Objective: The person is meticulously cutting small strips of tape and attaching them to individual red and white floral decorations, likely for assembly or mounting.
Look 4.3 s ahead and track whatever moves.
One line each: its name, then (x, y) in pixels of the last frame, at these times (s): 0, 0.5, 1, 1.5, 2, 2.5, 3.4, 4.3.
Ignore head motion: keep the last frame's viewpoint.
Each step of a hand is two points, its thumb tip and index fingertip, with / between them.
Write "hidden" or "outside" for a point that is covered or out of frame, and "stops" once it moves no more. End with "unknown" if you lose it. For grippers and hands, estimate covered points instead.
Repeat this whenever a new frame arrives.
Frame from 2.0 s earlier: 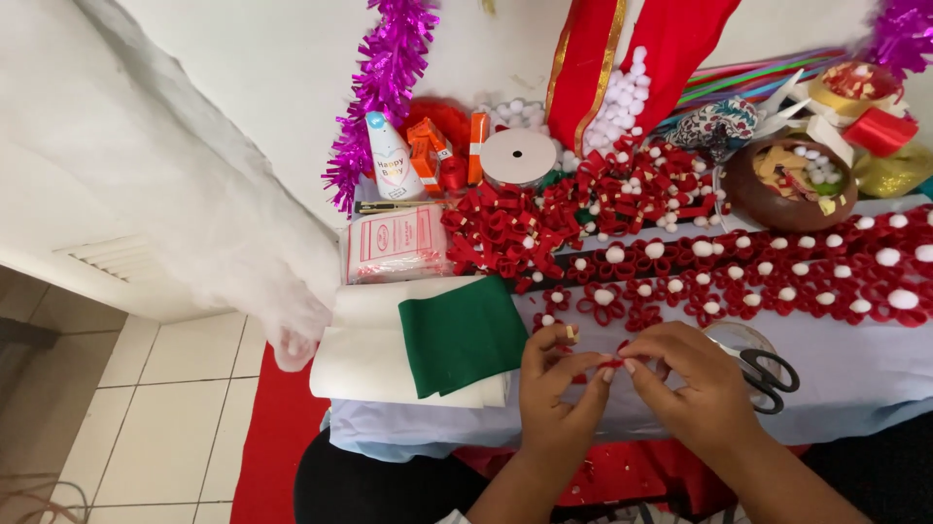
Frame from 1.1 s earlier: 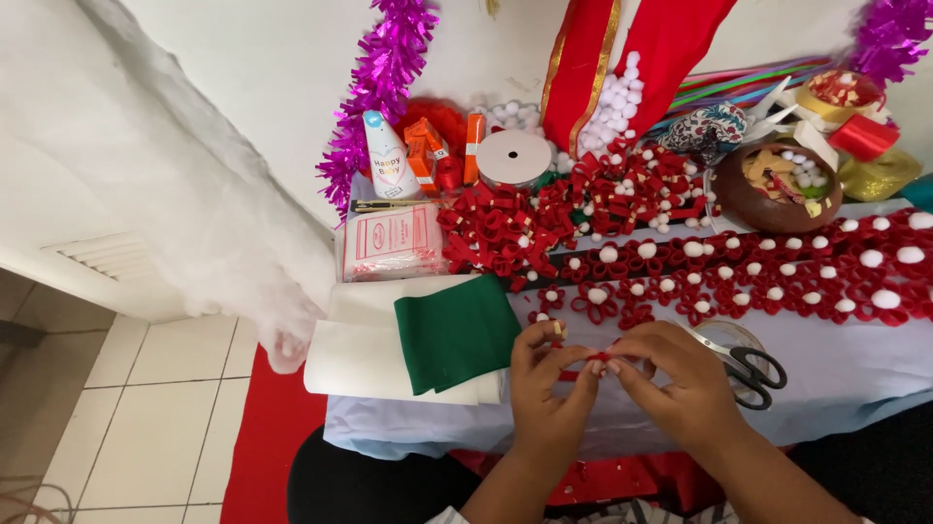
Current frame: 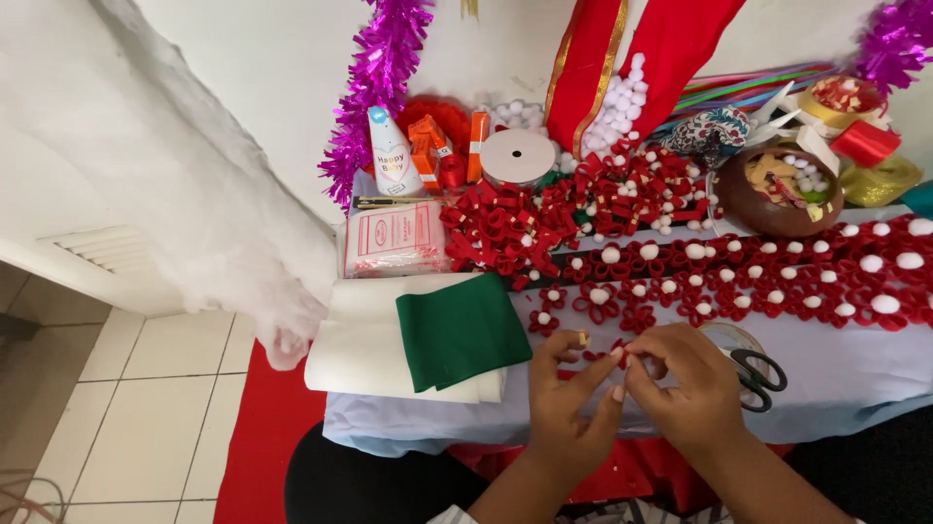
small red ribbon strip: (620, 355) (605, 365) (604, 366) (602, 359) (595, 359) (593, 362) (581, 381) (603, 371)
left hand: (619, 391)/(618, 355) (605, 378)/(599, 360) (608, 377)/(600, 364) (599, 361)/(594, 364) (599, 363)/(588, 366) (586, 360)/(588, 377) (564, 357)/(578, 368) (572, 369)/(603, 367)
right hand: (631, 363)/(635, 349) (619, 373)/(623, 361) (612, 378)/(620, 366) (605, 382)/(610, 366) (599, 393)/(596, 371) (596, 390)/(602, 383) (588, 395)/(587, 383) (614, 376)/(619, 362)

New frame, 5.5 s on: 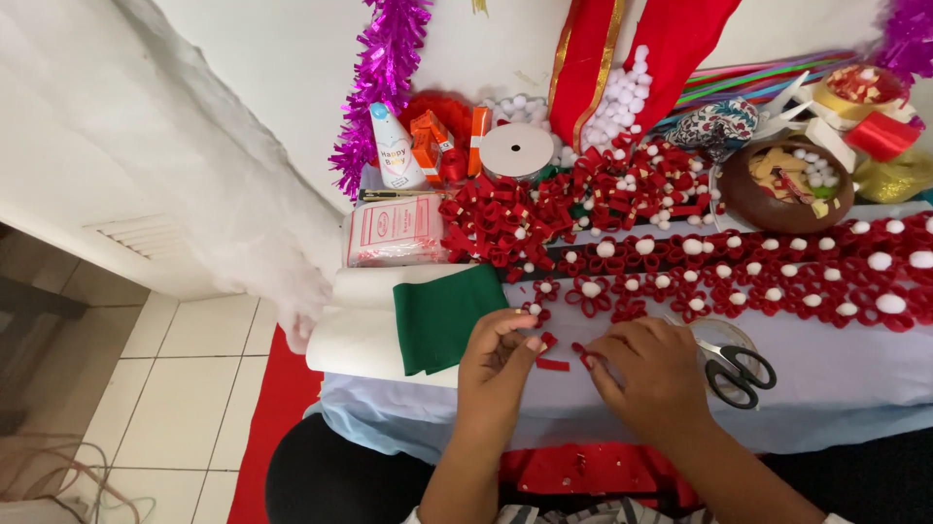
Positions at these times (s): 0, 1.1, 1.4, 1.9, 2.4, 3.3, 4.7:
small red ribbon strip: (553, 365) (553, 365) (553, 365) (553, 365) (553, 365) hidden (589, 363)
left hand: (537, 346)/(533, 325) (595, 385)/(575, 338) (594, 387)/(573, 338) (595, 401)/(571, 331) (562, 355)/(549, 319) (569, 359)/(539, 312) (592, 372)/(574, 331)
right hand: (594, 362)/(592, 346) (603, 392)/(587, 382) (605, 391)/(601, 390) (594, 414)/(594, 405) (600, 395)/(600, 384) (608, 369)/(630, 324) (607, 380)/(631, 325)

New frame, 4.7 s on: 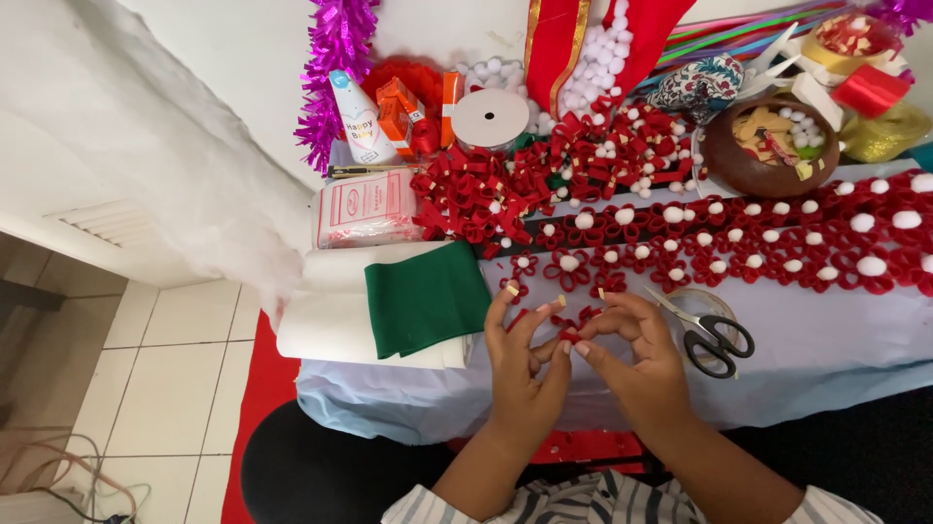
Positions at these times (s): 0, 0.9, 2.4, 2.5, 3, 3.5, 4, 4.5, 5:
left hand: (567, 347)/(546, 306) (564, 343)/(536, 303) (566, 345)/(520, 296) (568, 346)/(524, 296) (568, 349)/(525, 298) (569, 351)/(526, 299) (566, 348)/(524, 298) (569, 348)/(525, 291) (568, 351)/(535, 292)
right hand: (583, 354)/(607, 296) (589, 358)/(607, 303) (581, 353)/(585, 344) stops

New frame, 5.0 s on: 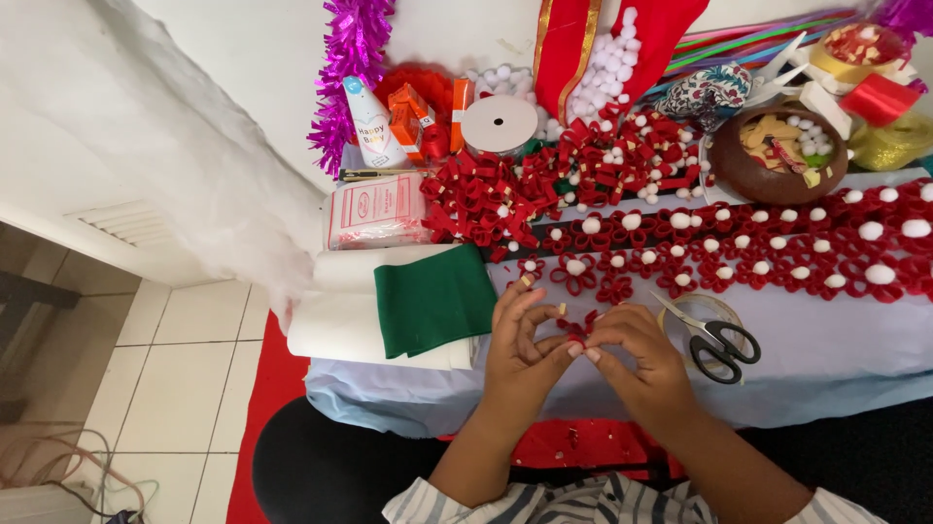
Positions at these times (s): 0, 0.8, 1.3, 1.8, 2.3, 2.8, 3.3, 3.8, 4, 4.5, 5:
small red ribbon strip: hidden hidden hidden hidden (522, 325) (522, 325) (522, 325) (526, 333) (524, 334) (523, 345) (541, 337)
left hand: (576, 353)/(543, 294) (569, 346)/(535, 300) (575, 345)/(545, 307) (578, 346)/(550, 305) (541, 323)/(517, 295) (484, 310)/(471, 293) (495, 312)/(487, 295) (499, 311)/(492, 296) (501, 312)/(495, 296) (505, 311)/(505, 297) (531, 318)/(529, 304)
right hand: (590, 357)/(589, 350) (588, 351)/(592, 317) (586, 350)/(583, 336) (587, 350)/(586, 342) (603, 326)/(606, 324) (596, 308)/(603, 309) (531, 318)/(526, 318) (536, 328)/(539, 318) (537, 327)/(541, 325) (542, 333)/(530, 337) (558, 338)/(544, 339)

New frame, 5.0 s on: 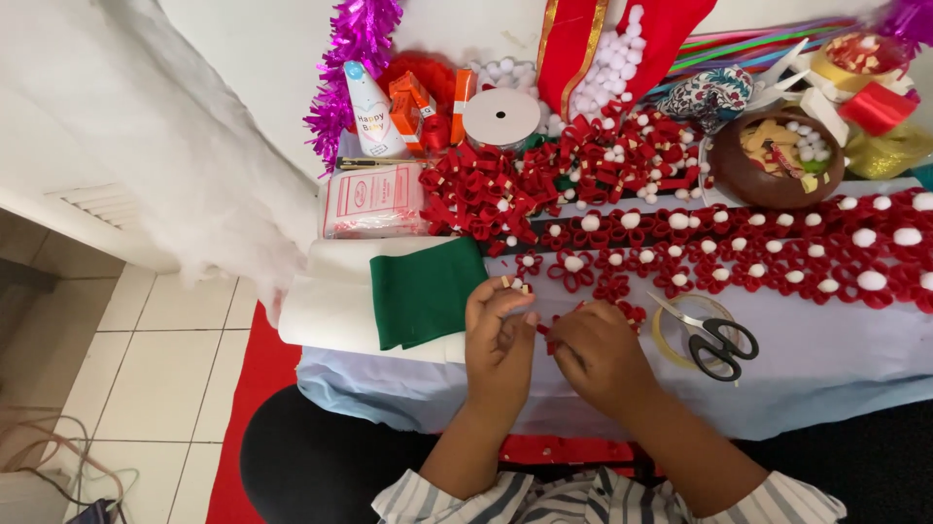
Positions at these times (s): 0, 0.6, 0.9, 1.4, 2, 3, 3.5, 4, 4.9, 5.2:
small red ribbon strip: (544, 330) (557, 329) (563, 331) (612, 327) (577, 343) stops
left hand: (534, 311)/(533, 298) (551, 322)/(547, 297) (558, 326)/(553, 296) (547, 338)/(562, 302) (571, 338)/(558, 304) (576, 348)/(554, 301) (567, 338)/(550, 299) (571, 343)/(550, 296) (571, 342)/(552, 298) (568, 336)/(548, 300)
right hand: (560, 332)/(546, 333) (569, 326)/(567, 331) (572, 327)/(566, 329) (621, 321)/(616, 326) (586, 342)/(573, 336) (587, 351)/(606, 328) (585, 351)/(601, 329) (586, 351)/(601, 325) stops

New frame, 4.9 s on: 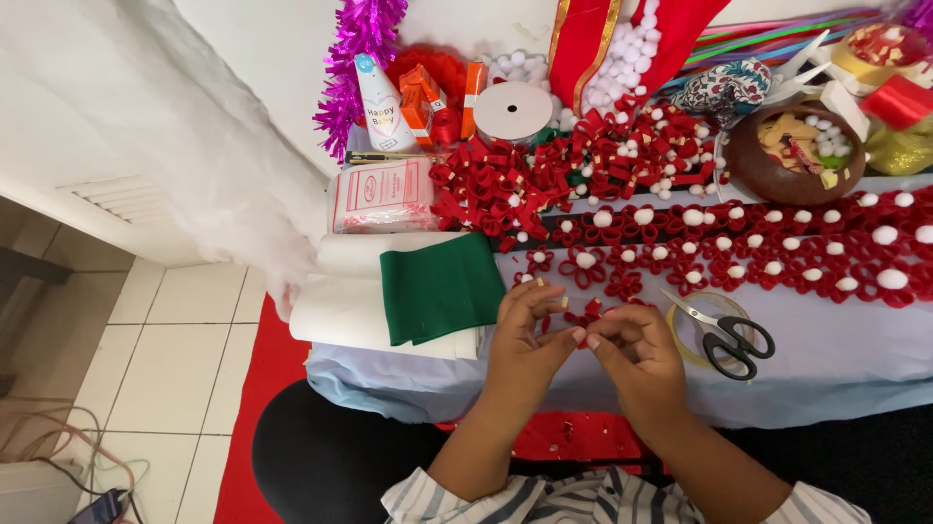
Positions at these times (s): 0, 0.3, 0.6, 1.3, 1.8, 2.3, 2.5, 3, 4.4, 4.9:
small red ribbon strip: (585, 339) (582, 335) (583, 332) (607, 322) (587, 332) (588, 334) (587, 331) (588, 330) stops
left hand: (581, 337)/(561, 292) (577, 331)/(558, 294) (583, 337)/(562, 298) (605, 370)/(610, 317) (584, 340)/(563, 296) (586, 346)/(568, 306) (583, 342)/(553, 300) (588, 343)/(558, 300) stops

